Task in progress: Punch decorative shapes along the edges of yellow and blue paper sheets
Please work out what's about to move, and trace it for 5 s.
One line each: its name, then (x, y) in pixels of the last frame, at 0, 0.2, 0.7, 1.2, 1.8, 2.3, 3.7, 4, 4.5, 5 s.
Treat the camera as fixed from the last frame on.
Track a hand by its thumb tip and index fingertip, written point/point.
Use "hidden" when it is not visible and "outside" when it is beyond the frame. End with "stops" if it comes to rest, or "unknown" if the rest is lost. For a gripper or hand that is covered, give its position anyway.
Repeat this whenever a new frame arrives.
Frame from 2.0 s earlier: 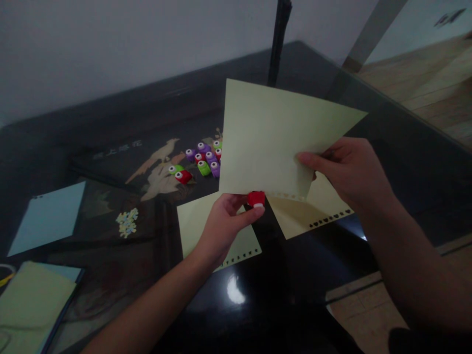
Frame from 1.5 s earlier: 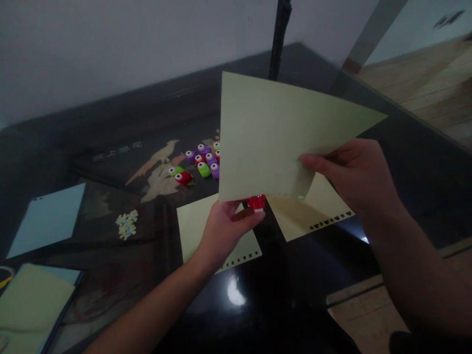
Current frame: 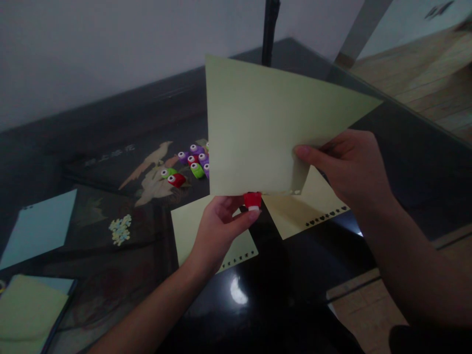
pale yellow-green paper sheet: (265, 136) (265, 128) (265, 136) (261, 137) (261, 135) (259, 173) (265, 168) (263, 170) stops
left hand: (261, 210)/(250, 192) (257, 206)/(248, 191) (260, 210)/(251, 195) (264, 211)/(252, 195) (260, 209)/(250, 194) (258, 208)/(251, 190) (261, 218)/(257, 199) (265, 218)/(252, 185) (264, 218)/(244, 178) (262, 220)/(246, 195)
right hand: (291, 151)/(293, 148) (292, 149)/(293, 148) (290, 151)/(292, 152) (287, 153)/(289, 154) (288, 151)/(290, 150) (266, 190)/(265, 174) (269, 192)/(275, 187) (269, 190)/(274, 187) (268, 188)/(273, 182) (270, 187)/(273, 180)

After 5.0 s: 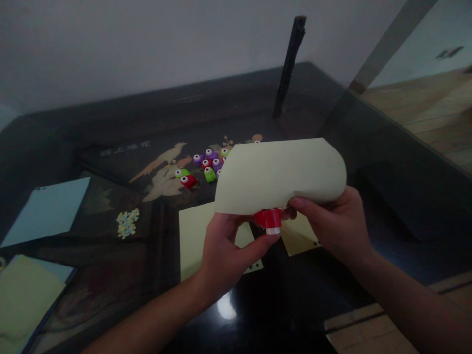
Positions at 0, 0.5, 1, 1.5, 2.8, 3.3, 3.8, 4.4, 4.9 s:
pale yellow-green paper sheet: (279, 187) (292, 173) (276, 228) (261, 271) (266, 279) (265, 279) (270, 258) (267, 257) (265, 259)
red craft punch: (269, 220) (259, 204) (260, 202) (260, 200) (272, 213) (276, 215) (281, 214) (282, 216) (286, 212)
left hand: (274, 234)/(261, 207) (267, 217)/(254, 190) unknown
right hand: (285, 202)/(289, 195) (284, 202)/(285, 209) (292, 214)/(275, 212) (298, 224)/(277, 223) (289, 215)/(277, 219) (272, 234)/(267, 202) (276, 224)/(273, 208) (267, 229)/(271, 205) (271, 226)/(273, 200)

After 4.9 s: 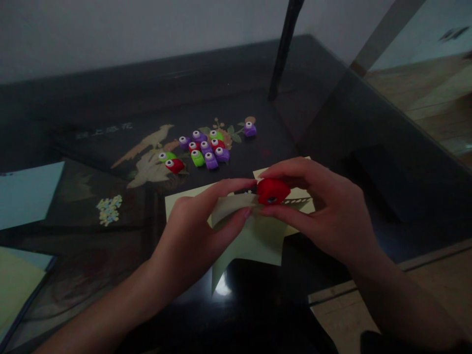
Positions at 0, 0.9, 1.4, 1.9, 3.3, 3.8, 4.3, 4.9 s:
pale yellow-green paper sheet: (251, 242) (259, 249) outside (228, 245) hidden hidden hidden (242, 171)
red craft punch: (272, 192) (294, 152) (286, 157) (268, 151) hidden hidden hidden hidden
left hand: (244, 208)/(253, 183) (246, 210)/(255, 205) (273, 319)/(303, 335) (194, 195)/(208, 201) unknown
right hand: (258, 209)/(260, 182) (293, 158)/(288, 137) (289, 152)/(281, 144) (266, 157)/(262, 139) unknown

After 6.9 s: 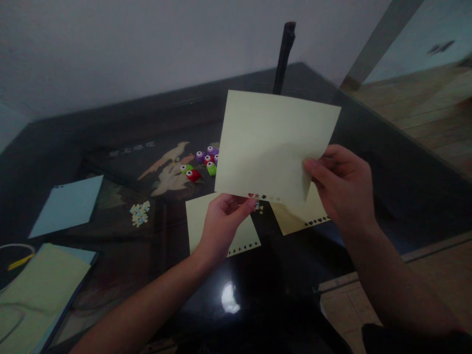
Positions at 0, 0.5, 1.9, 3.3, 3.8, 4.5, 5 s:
left hand: (257, 200)/(253, 196) (256, 200)/(252, 196) (257, 202)/(251, 198) (255, 200)/(251, 198) (255, 198)/(249, 203) (255, 201)/(250, 200) (247, 193)/(243, 194)

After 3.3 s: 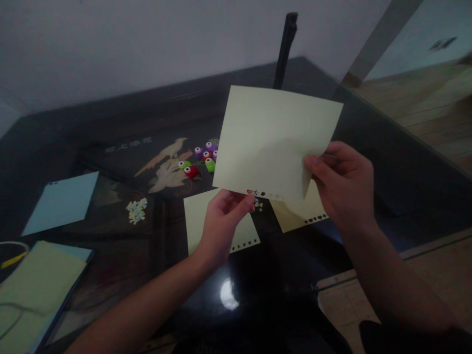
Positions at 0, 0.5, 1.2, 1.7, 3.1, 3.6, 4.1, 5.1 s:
pale yellow-green paper sheet: (271, 146) (271, 146) (271, 146) (269, 149) (307, 191) (304, 194) (300, 193) (300, 193)
left hand: (255, 198)/(250, 195) (255, 195)/(249, 201) (255, 199)/(250, 197) (247, 190)/(243, 191) (276, 187)/(276, 183) (271, 188)/(266, 187) (287, 233)/(290, 225) (293, 234)/(294, 225)
right hand: (303, 159)/(311, 152) (302, 161)/(308, 154) (302, 161)/(306, 155) (304, 161)/(308, 155) (326, 179)/(327, 171) (320, 183)/(319, 176) (321, 183)/(317, 175) (322, 179)/(318, 174)

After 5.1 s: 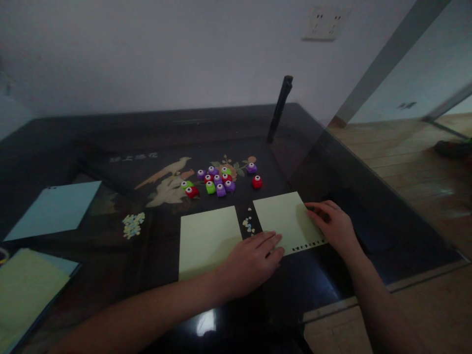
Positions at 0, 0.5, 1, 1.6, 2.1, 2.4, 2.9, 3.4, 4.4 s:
pale yellow-green paper sheet: (212, 243) (212, 243) (212, 243) (212, 243) (208, 242) (205, 236) (207, 227) (207, 225) (206, 242)
left hand: (280, 263)/(282, 254) (181, 210)/(188, 206) (194, 232)/(194, 211) (196, 236)/(197, 216) (188, 225)/(189, 213) (182, 219)/(176, 214) (186, 227)/(189, 227) (189, 228)/(190, 234) (196, 252)/(200, 247)
right hand: (308, 211)/(305, 206) (287, 197)/(280, 193) (226, 218)/(228, 200) (230, 215)/(227, 208) (230, 211)/(226, 214) (227, 215)/(230, 206) (229, 212)/(231, 210) (230, 212)/(230, 210) (227, 221)/(230, 221)

